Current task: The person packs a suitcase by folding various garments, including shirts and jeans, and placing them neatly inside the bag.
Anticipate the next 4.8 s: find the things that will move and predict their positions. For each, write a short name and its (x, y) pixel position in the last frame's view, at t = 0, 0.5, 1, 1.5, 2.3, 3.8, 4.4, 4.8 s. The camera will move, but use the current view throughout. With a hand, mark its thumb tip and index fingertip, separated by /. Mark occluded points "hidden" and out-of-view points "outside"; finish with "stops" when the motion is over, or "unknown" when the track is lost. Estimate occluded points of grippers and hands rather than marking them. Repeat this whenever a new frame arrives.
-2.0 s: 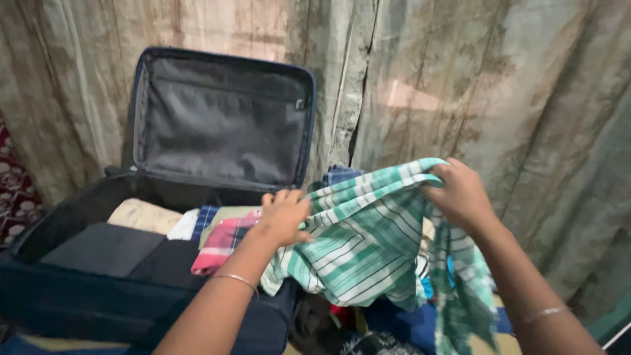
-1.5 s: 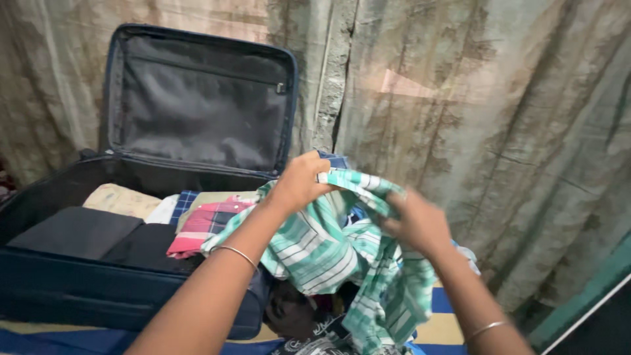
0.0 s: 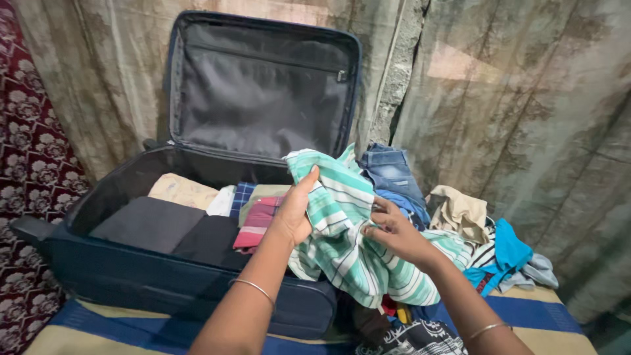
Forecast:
green and white striped shirt: (350, 232) (356, 228) (359, 246) (389, 222) (363, 253) (421, 211) (429, 205) (420, 271)
left hand: (316, 167)/(337, 170) (310, 167)/(283, 149) (391, 202)/(363, 191) (370, 184)/(366, 166) (332, 219)/(343, 211) (337, 170)/(339, 156) (348, 168)/(354, 155) (376, 238)/(385, 229)
right hand: (365, 233)/(357, 225) (384, 207)/(383, 196) (381, 235)/(378, 227) (538, 237)/(538, 221) (397, 270)/(383, 257) (604, 204)/(590, 183) outside (483, 306)/(483, 286)

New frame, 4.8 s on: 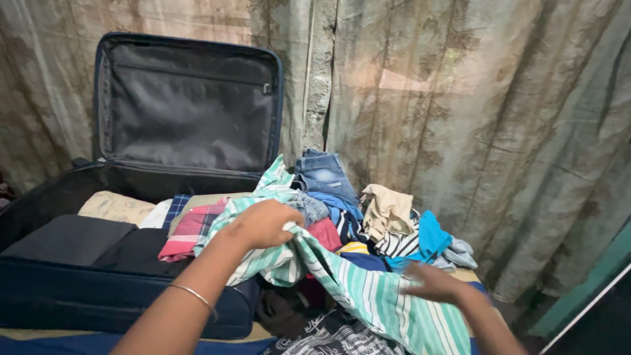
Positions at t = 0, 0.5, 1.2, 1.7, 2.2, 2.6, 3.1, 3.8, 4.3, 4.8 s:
green and white striped shirt: (330, 264) (271, 253) (260, 276) (247, 272) (260, 270) (269, 256) (310, 248) (310, 270) (305, 245) (272, 269)
left hand: (289, 238)/(299, 229) (231, 255)/(235, 226) (237, 229)/(213, 217) (225, 189)/(234, 181) (234, 218)/(230, 229) (267, 178)/(277, 178) (289, 251)/(295, 213) (298, 208)/(295, 217) (289, 212)/(293, 214) (230, 210)/(227, 209)
right hand: (402, 293)/(406, 275) (328, 253)/(321, 250) (270, 239)/(279, 252) (242, 231)/(242, 241) (238, 231)/(232, 232) (277, 228)/(262, 236) (352, 170)/(344, 172) (350, 312)/(341, 294) (350, 214)/(353, 214) (292, 303)/(294, 306)

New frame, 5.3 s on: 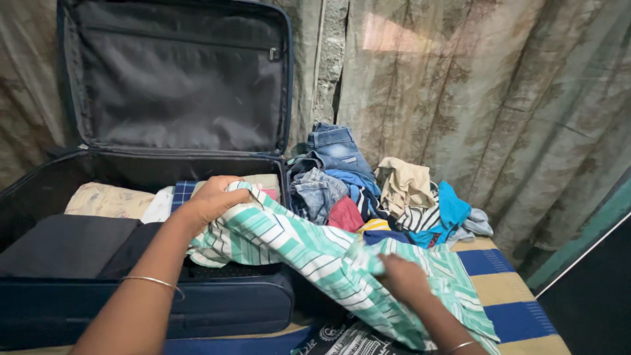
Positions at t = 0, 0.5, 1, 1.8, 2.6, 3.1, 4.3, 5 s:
green and white striped shirt: (325, 258) (321, 260) (313, 228) (350, 202) (302, 194) (313, 137) (422, 201) (424, 173)
left hand: (248, 198)/(255, 198) (257, 186)/(261, 194) (263, 220)/(265, 197) (331, 150)/(336, 134) (266, 109)/(301, 111) (346, 63)/(346, 95) (338, 85)/(352, 98) (339, 73)/(335, 68)
right hand: (379, 279)/(381, 258) (363, 253)/(353, 222) (359, 218)/(368, 214) (358, 171)/(361, 136) (407, 249)/(399, 225) (342, 190)/(343, 163) (521, 108)/(480, 109) (501, 115)/(510, 99)

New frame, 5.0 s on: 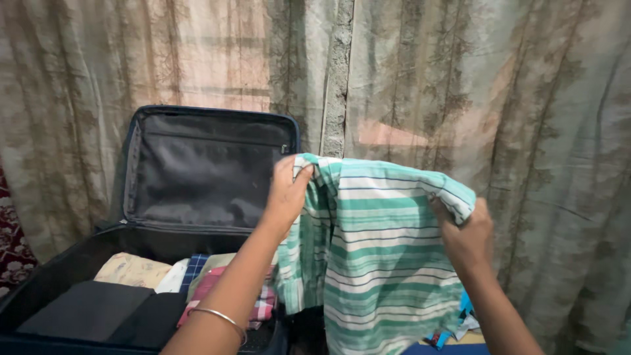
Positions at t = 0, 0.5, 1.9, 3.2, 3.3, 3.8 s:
green and white striped shirt: (380, 247) (371, 269) (376, 281) (375, 299) (378, 303) (384, 302)
left hand: (309, 169)/(309, 166) (331, 239)/(339, 245) (354, 233)/(374, 233) (349, 230)/(372, 249) (356, 236)/(375, 248) (387, 259)/(396, 270)
right hand: (434, 200)/(440, 188) (409, 199)/(390, 201) (387, 232)/(391, 224) (402, 232)/(407, 222) (405, 236)/(411, 223) (418, 234)/(431, 224)

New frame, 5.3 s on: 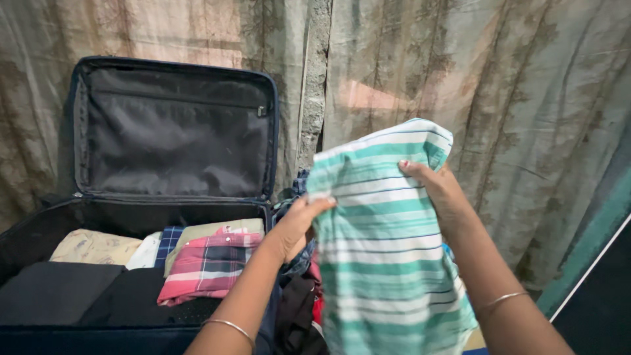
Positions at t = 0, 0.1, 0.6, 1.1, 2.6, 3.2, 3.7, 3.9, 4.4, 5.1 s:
green and white striped shirt: (385, 237) (369, 233) (350, 233) (358, 252) (312, 170) (267, 232) (231, 223) (235, 214) (256, 207) (193, 225)
left hand: (331, 200)/(336, 194) (316, 186)/(320, 179) (306, 152)/(306, 151) (319, 203)/(329, 201) (267, 174)/(298, 191) (262, 207)/(290, 202) (210, 207)/(243, 192) (208, 212)/(239, 195) (202, 185)/(220, 187) (142, 195)/(151, 214)
right hand: (405, 171)/(403, 155) (396, 191)/(400, 158) (387, 210)/(376, 206) (380, 189)/(369, 199) (318, 195)/(332, 167) (283, 184)/(298, 189) (284, 199)/(304, 201) (284, 204)/(257, 227) (298, 193)/(296, 179) (239, 193)/(242, 194)

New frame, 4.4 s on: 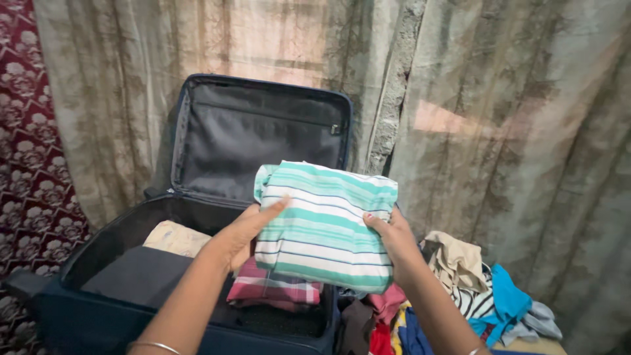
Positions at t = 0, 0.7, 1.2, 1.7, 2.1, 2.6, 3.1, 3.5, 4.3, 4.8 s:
green and white striped shirt: (325, 225) (263, 231) (230, 254) (223, 243) (222, 240) (223, 244) (220, 238) stops
navy blue garment: (423, 341) (423, 341) (423, 341) (423, 341) (423, 341) (423, 341) (423, 341) (423, 341) (423, 341) outside
left hand: (281, 198)/(294, 201) (225, 198)/(229, 215) (202, 232)/(195, 238) (197, 222)/(193, 220) (223, 240)/(221, 226) (221, 246)/(221, 233) (215, 256)/(214, 243) (222, 260)/(211, 252) (400, 286)/(400, 289) outside/(403, 339)
right hand: (366, 216)/(364, 202) (306, 207)/(308, 209) (263, 242)/(283, 236) (257, 235)/(268, 227) (226, 243)/(244, 231) (224, 245)/(243, 233) (227, 258)/(242, 243) (235, 277)/(244, 269) (425, 304)/(423, 311) (419, 333)/(425, 342)

